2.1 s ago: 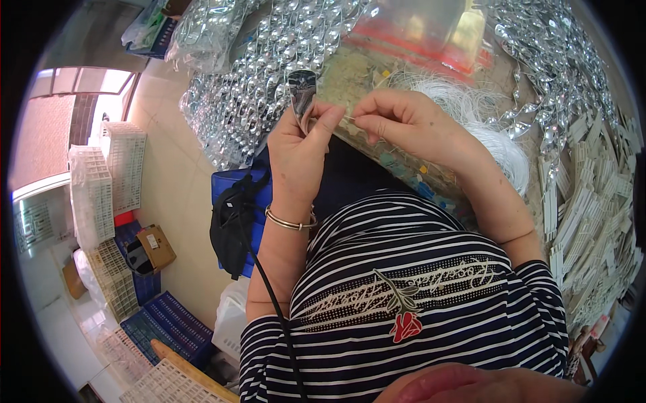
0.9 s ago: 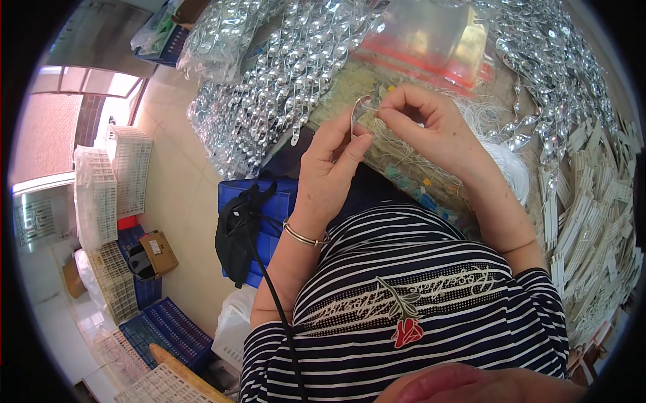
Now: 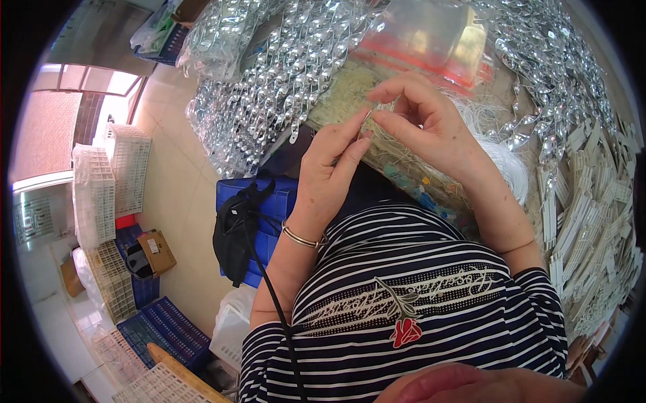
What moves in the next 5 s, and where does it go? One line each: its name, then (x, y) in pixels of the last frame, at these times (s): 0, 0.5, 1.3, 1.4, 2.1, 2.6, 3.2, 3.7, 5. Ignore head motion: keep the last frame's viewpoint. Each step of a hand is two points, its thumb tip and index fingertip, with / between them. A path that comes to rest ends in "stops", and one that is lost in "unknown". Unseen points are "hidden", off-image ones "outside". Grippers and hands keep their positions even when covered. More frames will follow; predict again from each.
shiny silver spiral strip: (363, 123) (372, 137) (357, 140) (342, 138) hidden hidden hidden hidden hidden
thin white string: (371, 111) (381, 110) (360, 116) (354, 116) (371, 114) (380, 117) (379, 121) (375, 137) (371, 130)
left hand: (364, 146)/(364, 113) (369, 157)/(376, 126) (339, 127)/(346, 121) (327, 125)/(334, 119) (336, 135)/(342, 128) (357, 136)/(364, 130) (368, 140)/(375, 135) (374, 149)/(378, 145) (363, 137)/(367, 131)
right hand: (383, 116)/(383, 108) (390, 105)/(388, 107) (381, 112)/(373, 111) (380, 116)/(373, 115) (406, 104)/(399, 102) (401, 108)/(399, 102) (395, 109)/(387, 106) (384, 130)/(379, 129) (381, 123)/(375, 125)

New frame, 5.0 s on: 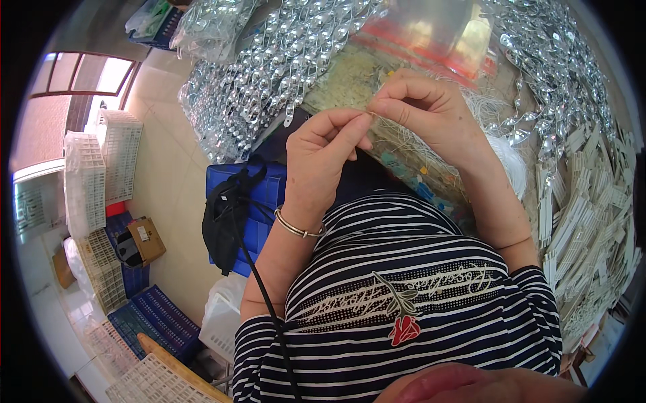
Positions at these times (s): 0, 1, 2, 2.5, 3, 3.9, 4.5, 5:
thin white string: (371, 114) (369, 111) (367, 108) (367, 116) (374, 100) (349, 108) (373, 120) (363, 113)
right hand: (382, 107)/(376, 109) (384, 103)/(371, 101) (384, 100)/(370, 98) (380, 117)/(372, 111) (401, 89)/(402, 85) (372, 130)/(368, 122) (376, 112)/(377, 116) (381, 109)/(377, 107)

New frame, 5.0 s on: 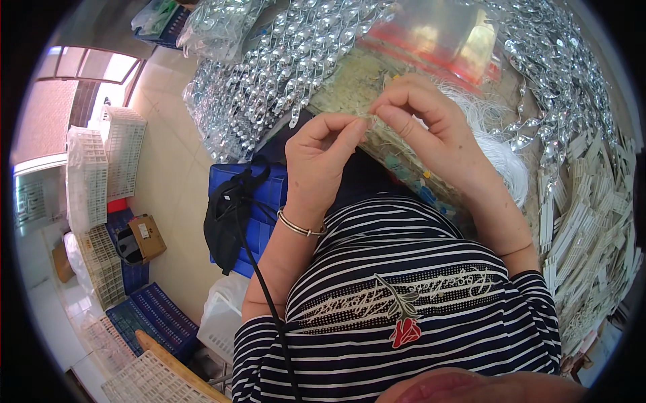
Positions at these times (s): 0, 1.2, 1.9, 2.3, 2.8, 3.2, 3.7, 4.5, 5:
right hand: (387, 114)/(382, 111) (383, 122)/(385, 119) (374, 121)/(365, 118) (376, 119)/(370, 119) (375, 122)/(372, 119) (380, 115)/(375, 116) (378, 118)/(375, 117) (384, 112)/(378, 119) (380, 114)/(372, 114)

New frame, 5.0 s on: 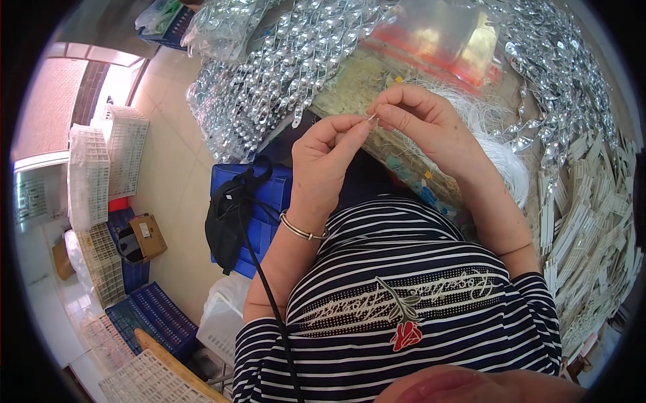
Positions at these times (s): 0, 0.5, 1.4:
thin white string: (372, 118) (371, 111) (364, 136)
left hand: (362, 130)/(366, 120) (359, 127)/(363, 116) (359, 141)/(363, 141)
right hand: (383, 113)/(374, 114) (393, 98)/(374, 105) (376, 136)/(378, 131)

